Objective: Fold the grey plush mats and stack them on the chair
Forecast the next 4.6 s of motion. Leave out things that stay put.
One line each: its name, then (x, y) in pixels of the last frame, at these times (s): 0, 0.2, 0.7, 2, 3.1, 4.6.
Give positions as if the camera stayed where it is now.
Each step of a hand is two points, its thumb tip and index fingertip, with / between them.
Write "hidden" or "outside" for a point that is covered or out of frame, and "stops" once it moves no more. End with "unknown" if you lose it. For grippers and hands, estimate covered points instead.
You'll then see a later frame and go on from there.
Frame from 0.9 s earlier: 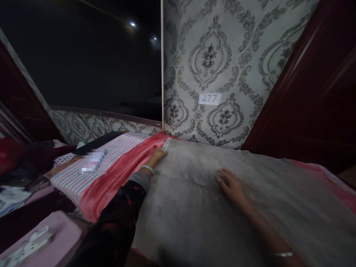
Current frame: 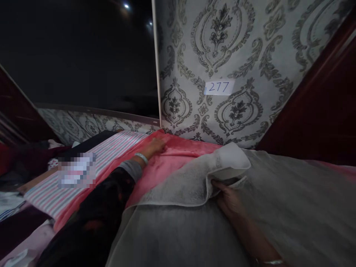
grey plush mat: (239, 215) (238, 212) (231, 212) (232, 205) (234, 207) (232, 210)
left hand: (164, 148)/(164, 147) (162, 136)/(162, 136) unknown

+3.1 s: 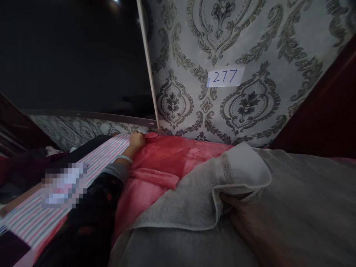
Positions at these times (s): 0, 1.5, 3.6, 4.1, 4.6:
grey plush mat: (250, 219) (249, 224) hidden (259, 224) (256, 212)
left hand: (151, 138)/(149, 136) (170, 149)/(172, 145) unknown
right hand: (220, 192)/(220, 184) (220, 193)/(217, 182) (264, 199)/(258, 183) (265, 199)/(258, 183) outside

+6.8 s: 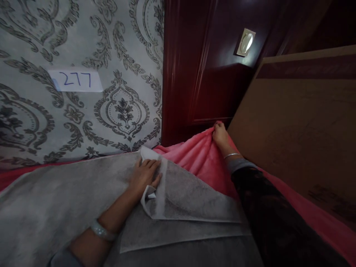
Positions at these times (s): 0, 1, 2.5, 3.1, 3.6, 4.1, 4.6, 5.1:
grey plush mat: (133, 219) (136, 213) (122, 228) (119, 222) (126, 215) (135, 213) (142, 219) (140, 219)
pink fleece blanket: (214, 167) (219, 168) (210, 156) (203, 159) (202, 162) (215, 167) (231, 171) (234, 173)
left hand: (160, 174)/(162, 164) (160, 172)/(161, 166) (170, 183)/(173, 174) (169, 186)/(172, 175) (168, 183)/(172, 176) (168, 179)/(172, 174) (170, 175)/(173, 171) (170, 176)/(173, 170)

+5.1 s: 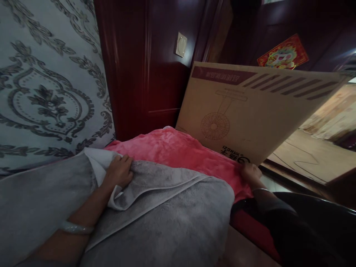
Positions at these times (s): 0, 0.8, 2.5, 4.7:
grey plush mat: (100, 222) (65, 250) (90, 228) (124, 235)
light grey striped plush mat: (147, 180) (139, 182) (144, 147) hidden
left hand: (129, 170)/(132, 164) (99, 152)/(103, 148) (113, 162)/(107, 153) unknown

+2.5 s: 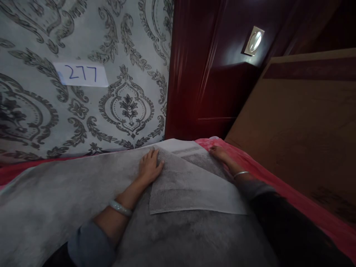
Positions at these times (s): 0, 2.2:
grey plush mat: (136, 215) (160, 240)
left hand: (161, 161)/(158, 150) outside
right hand: (208, 149)/(206, 149) (202, 218)/(194, 197)

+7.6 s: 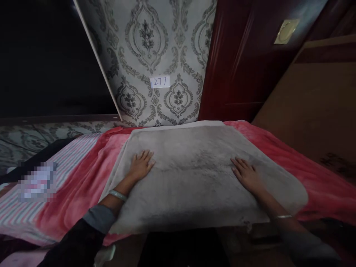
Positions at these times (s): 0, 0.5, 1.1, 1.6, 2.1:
right hand: (233, 168)/(231, 160) (254, 163)/(256, 157) (217, 142)/(215, 137) (225, 131)/(225, 128) (207, 132)/(206, 130)

